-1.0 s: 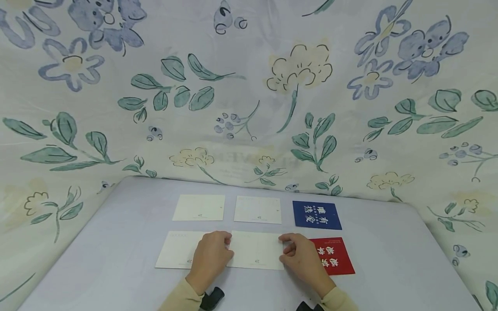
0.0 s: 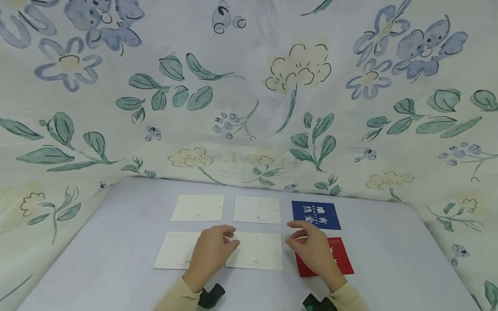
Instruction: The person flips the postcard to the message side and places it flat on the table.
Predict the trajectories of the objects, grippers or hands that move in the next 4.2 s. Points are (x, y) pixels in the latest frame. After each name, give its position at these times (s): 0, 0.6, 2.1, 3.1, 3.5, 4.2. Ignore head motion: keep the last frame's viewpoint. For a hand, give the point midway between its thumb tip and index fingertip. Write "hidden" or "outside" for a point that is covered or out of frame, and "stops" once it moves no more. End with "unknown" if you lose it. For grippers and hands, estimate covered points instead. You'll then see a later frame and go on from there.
left hand: (226, 235) (244, 221) (279, 200) (286, 211) stops
right hand: (274, 231) (296, 216) (322, 202) (322, 208) (321, 208) (327, 208)

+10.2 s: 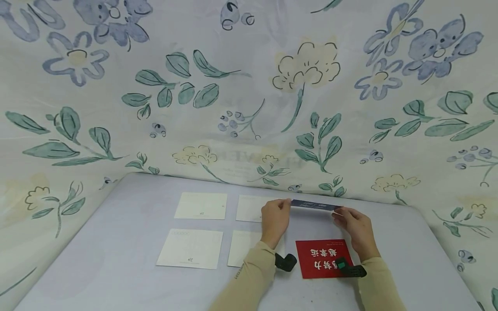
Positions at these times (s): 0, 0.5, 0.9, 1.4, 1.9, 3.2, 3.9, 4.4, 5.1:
left hand: (278, 198) (278, 200) (278, 200) (278, 202) (277, 202) (277, 208) (277, 209) (277, 211) (279, 213)

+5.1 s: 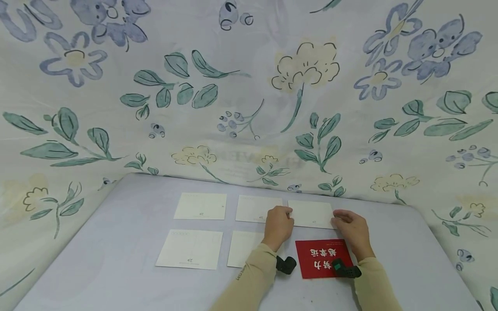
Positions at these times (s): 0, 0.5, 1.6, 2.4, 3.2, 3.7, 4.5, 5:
left hand: (278, 213) (278, 212) (286, 210) (297, 213) (286, 225) (286, 236) (291, 255) (293, 259)
right hand: (320, 213) (320, 213) (320, 210) (315, 205) (323, 219) (329, 234) (329, 246) (327, 246)

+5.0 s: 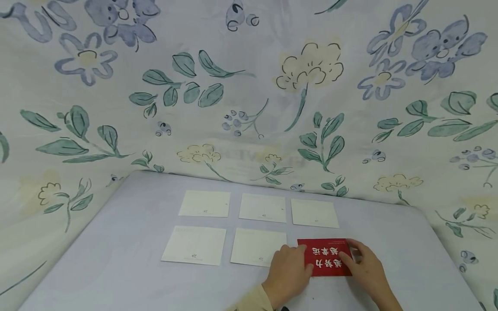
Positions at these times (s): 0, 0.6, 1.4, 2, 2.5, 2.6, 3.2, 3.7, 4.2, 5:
red postcard with white back: (325, 257) (327, 258) (327, 255) (326, 250) (326, 247) (326, 245) (326, 243) (328, 240) (328, 239) (329, 236)
left hand: (295, 256) (294, 256) (293, 253) (290, 244) (291, 241) (292, 240) (294, 239) stops
right hand: (329, 245) (339, 244) (340, 245) (339, 245) (340, 244) (340, 244) (339, 242) (343, 240) stops

